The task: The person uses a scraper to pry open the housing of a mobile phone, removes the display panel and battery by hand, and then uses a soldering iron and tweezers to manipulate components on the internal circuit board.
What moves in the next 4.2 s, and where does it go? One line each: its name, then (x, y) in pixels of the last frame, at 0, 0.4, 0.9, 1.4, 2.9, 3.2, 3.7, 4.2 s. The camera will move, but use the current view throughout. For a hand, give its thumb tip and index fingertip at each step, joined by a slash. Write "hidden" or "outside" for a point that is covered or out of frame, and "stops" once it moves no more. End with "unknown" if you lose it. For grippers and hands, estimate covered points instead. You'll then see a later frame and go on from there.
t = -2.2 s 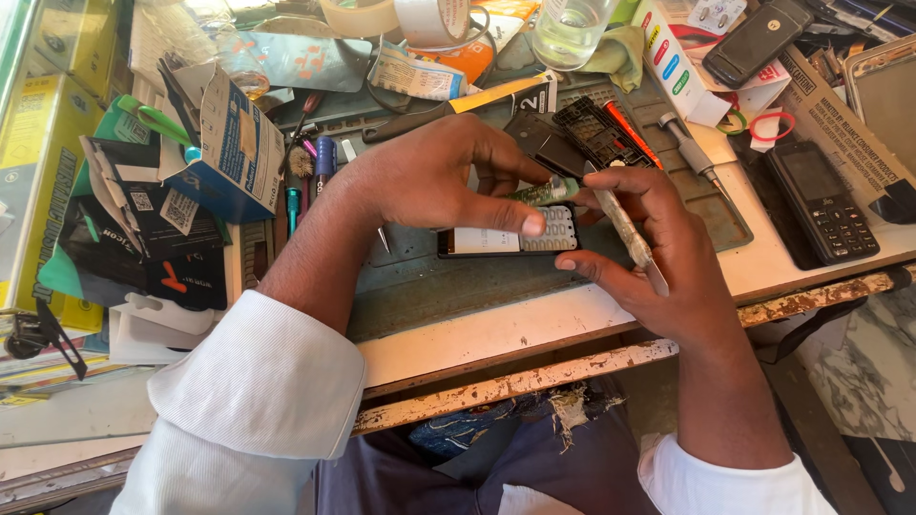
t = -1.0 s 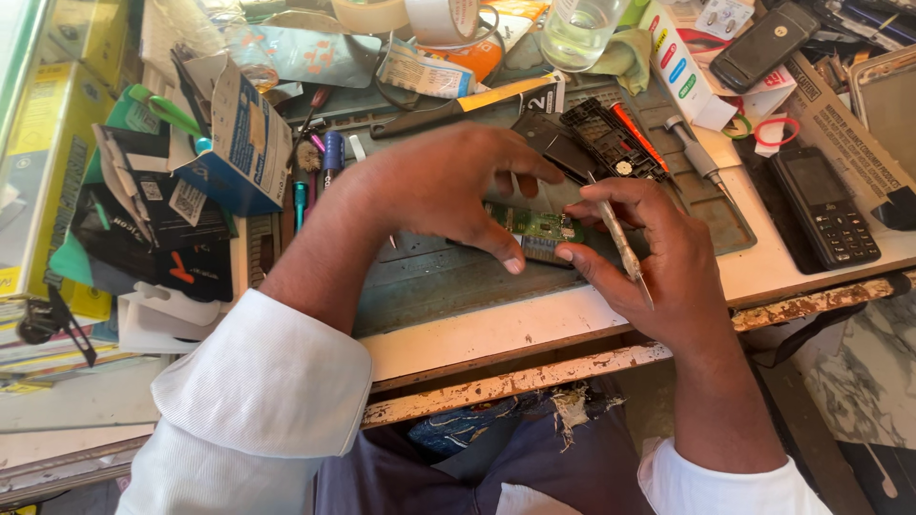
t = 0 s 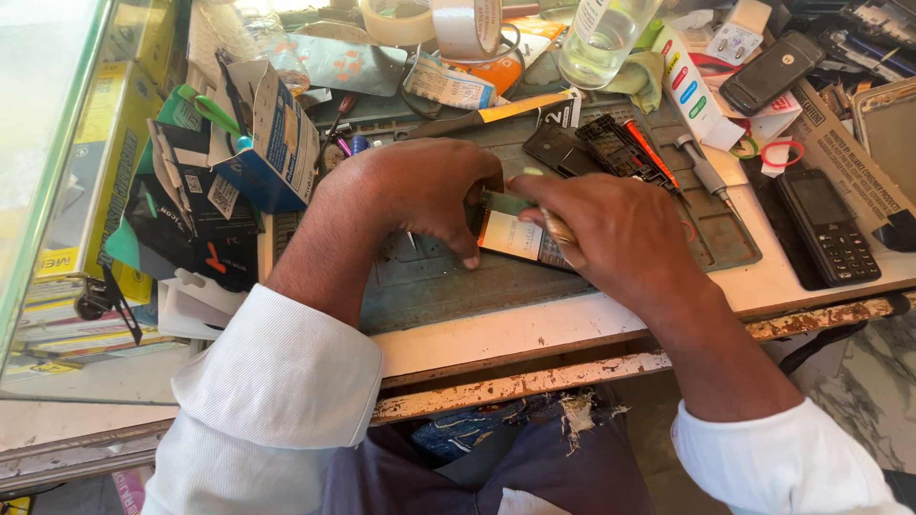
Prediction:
metal scraper with taped grip: (560, 229) (598, 203) (615, 197) (616, 192) (632, 180) (611, 184) (592, 197) (586, 197)
green phone circuit board: (518, 206) (559, 186) (575, 173) (579, 169) (520, 222) (508, 248) stops
phone front housing with display and keypad: (527, 239) (549, 216) (548, 204) (548, 194) (492, 213) (493, 230) stops
left hand: (465, 264)/(489, 193) (505, 220)/(526, 167) (512, 203)/(539, 151) (512, 192)/(557, 133) (525, 189)/(544, 159) (526, 222)/(538, 218) (508, 233)/(528, 223) (512, 234)/(526, 230)
right hand: (535, 226)/(519, 181) (549, 200)/(558, 170) (564, 183)/(583, 169) (566, 179)/(586, 165) (593, 157)/(593, 154) (578, 181)/(586, 156) (552, 209)/(551, 189) (551, 208)/(545, 188)

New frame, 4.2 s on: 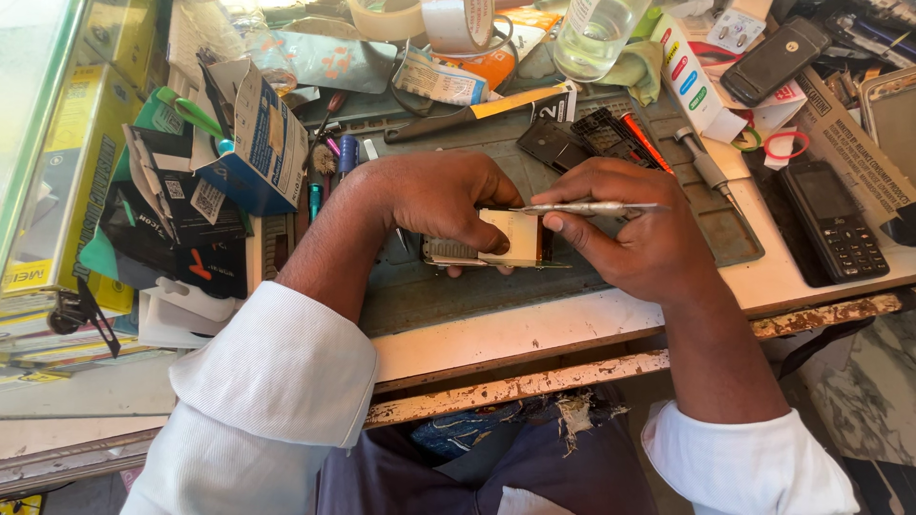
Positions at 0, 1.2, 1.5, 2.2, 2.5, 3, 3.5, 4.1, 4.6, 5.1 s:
metal scraper with taped grip: (590, 209) (597, 187) (599, 183) (594, 196) (596, 197) (626, 177) (642, 170) (613, 196) (629, 181) (580, 199)
green phone circuit board: (498, 263) (503, 275) (505, 273) (499, 275) (505, 267) (515, 254) (524, 241) (517, 216) stops
phone front housing with display and keypad: (487, 240) (498, 249) (502, 247) (494, 248) (500, 242) (507, 226) (521, 205) (511, 183) (513, 178) (513, 185)
left hand: (501, 252)/(519, 245) (509, 267)/(514, 245) (517, 268)/(511, 249) (512, 260)/(523, 231) (490, 226)/(523, 223) (492, 217)/(536, 207) (493, 197)/(528, 178) (494, 181)/(514, 152) (489, 175)/(514, 155) (488, 184)/(509, 162)
right hand: (548, 221)/(540, 198) (565, 206)/(560, 194) (568, 202)/(567, 186) (557, 213)/(551, 204) (551, 214)/(549, 199) (579, 179)/(578, 168) (593, 161)/(596, 153) (569, 189)/(571, 170) (585, 171)/(592, 151) (550, 208)/(557, 176)

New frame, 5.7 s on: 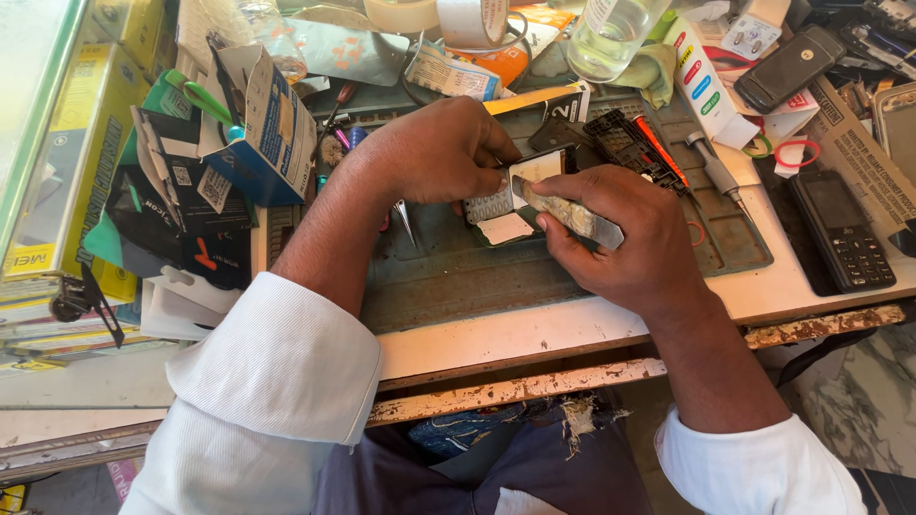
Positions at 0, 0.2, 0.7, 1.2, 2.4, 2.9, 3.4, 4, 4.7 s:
metal scraper with taped grip: (568, 213) (567, 210) (566, 211) (558, 212) (640, 171) (630, 175) (632, 168) (640, 166) (641, 172)
left hand: (493, 187)/(513, 164) (491, 187)/(510, 164) (492, 187)/(509, 164) (492, 187)/(509, 166) (503, 167)/(521, 148) (504, 169)/(520, 149) (502, 173)/(525, 148) (508, 166)/(525, 143) (546, 203)/(550, 157)
right hand: (540, 220)/(542, 185) (541, 218)/(540, 183) (539, 218)/(538, 183) (533, 216)/(535, 181) (613, 163)/(616, 149) (603, 172)/(606, 155) (605, 167)/(606, 153) (616, 163)/(619, 154) (619, 165)/(622, 155)

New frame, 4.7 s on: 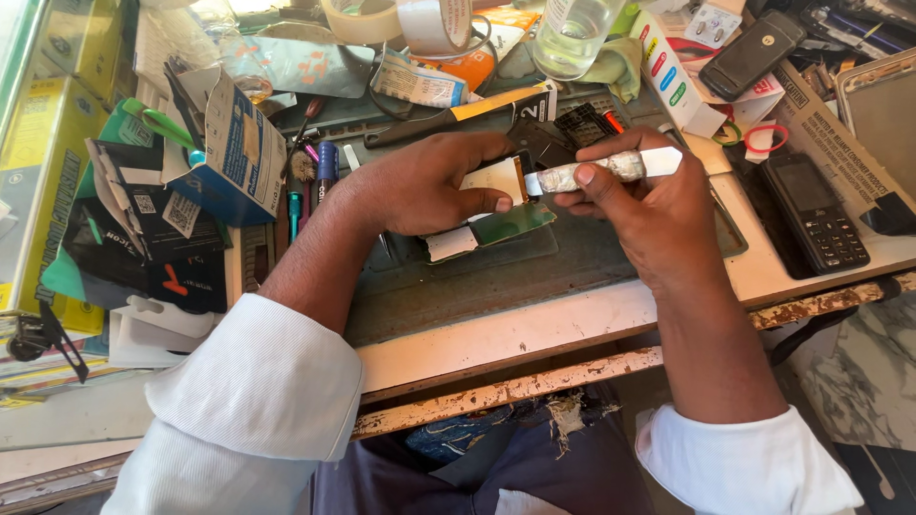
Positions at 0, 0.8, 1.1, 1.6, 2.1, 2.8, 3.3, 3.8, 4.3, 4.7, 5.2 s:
metal scraper with taped grip: (603, 172) (594, 180) (585, 186) (571, 186) (538, 189) (534, 207) (524, 200) (524, 207) (564, 207) (596, 198) (606, 190)
green phone circuit board: (491, 230) (488, 225) (487, 224) (491, 226) (489, 234) (468, 240) (474, 241) (467, 242) (484, 235) (488, 221) (498, 233)
phone front housing with display and keypad: (475, 193) (472, 187) (471, 186) (475, 183) (477, 191) (465, 199) (470, 196) (469, 200) (482, 192) (487, 184) (505, 215)
left hand: (511, 209)/(515, 161) (502, 196)/(506, 155) (500, 192)/(500, 156) (493, 192)/(490, 157) (496, 201)/(498, 165) (484, 213)/(503, 170) (485, 209)/(506, 170) (490, 218)/(506, 176) (520, 208)/(501, 199) (514, 195)/(509, 184) (504, 262)/(519, 187)
right hand: (580, 166)/(583, 156) (570, 174)/(577, 166) (558, 179)/(568, 171) (562, 187)/(573, 167) (545, 198)/(571, 203) (539, 215)/(555, 215) (541, 215)/(560, 209) (539, 221)/(555, 215) (547, 210)/(553, 194) (573, 193)/(587, 201) (581, 185)/(591, 183)

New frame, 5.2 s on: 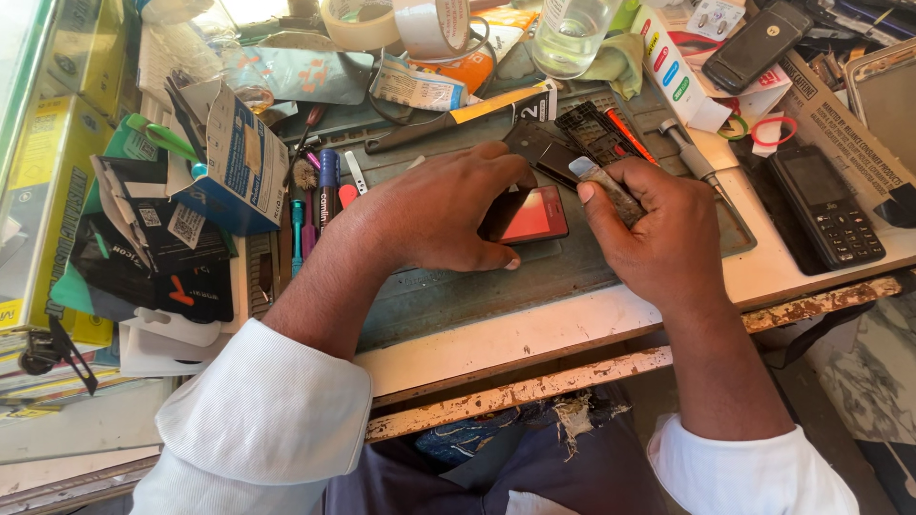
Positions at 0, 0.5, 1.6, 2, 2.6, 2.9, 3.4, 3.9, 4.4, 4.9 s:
metal scraper with taped grip: (610, 192) (625, 186) (645, 192) (654, 200) (621, 205) (631, 202) (630, 203) (622, 204) (571, 233) (565, 236)
green phone circuit board: (501, 237) (532, 213) (544, 218) (523, 239) (510, 248) (511, 250) (512, 250) (507, 249) (485, 225) (486, 233)
phone front housing with display and keypad: (508, 219) (516, 183) (532, 176) (510, 222) (500, 234) (504, 233) (505, 233) (504, 235) (485, 215) (482, 221)
left hand: (508, 266)/(522, 190) (531, 205)/(547, 152) (567, 189)/(571, 142) (549, 166)/(556, 162) (549, 186)/(556, 221) (547, 192)/(552, 230) (546, 194)/(545, 235) (546, 199)/(548, 229) (516, 176)/(522, 210) (512, 185)/(521, 199)
right hand: (584, 187)/(595, 184) (598, 189)/(601, 170) (598, 197)/(595, 200) (590, 214)/(602, 193) (565, 216)/(571, 198) (575, 211)/(581, 204) (576, 210)/(582, 212) (569, 216)/(572, 206) (547, 239)/(563, 220) (542, 244)/(549, 223)

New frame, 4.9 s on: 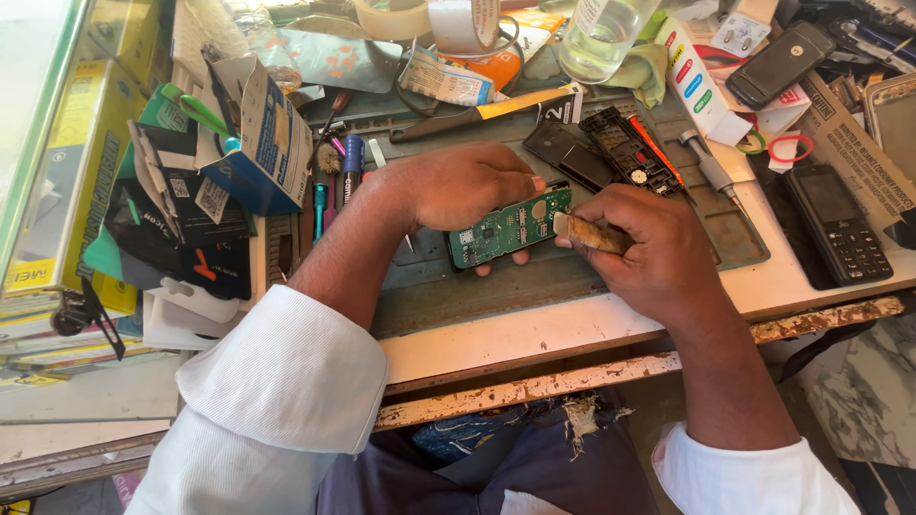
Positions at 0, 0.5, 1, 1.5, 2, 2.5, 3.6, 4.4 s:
metal scraper with taped grip: (591, 235) (604, 227) (626, 220) (698, 204) (747, 180) (734, 182) (645, 209) (662, 204)
green phone circuit board: (511, 227) (508, 225) (512, 240) (580, 192) (633, 142) (622, 141) (555, 235) (557, 176)
phone front housing with display and keypad: (508, 215) (505, 213) (509, 218) (498, 200) (514, 183) (498, 188) (501, 178) hidden
left hand: (543, 180)/(547, 196) (543, 175)/(542, 211) (539, 182)/(536, 213) (532, 179)/(528, 180) (536, 179)/(552, 154) (516, 167)/(527, 139) (514, 166)/(522, 132) (538, 188)/(553, 126)
right hand: (567, 241)/(576, 221) (563, 241)/(591, 223) (579, 226)/(590, 198) (657, 190)/(675, 189) (706, 161)/(726, 167) (695, 163)/(711, 168) (615, 216)/(614, 217) (619, 205)/(622, 187)

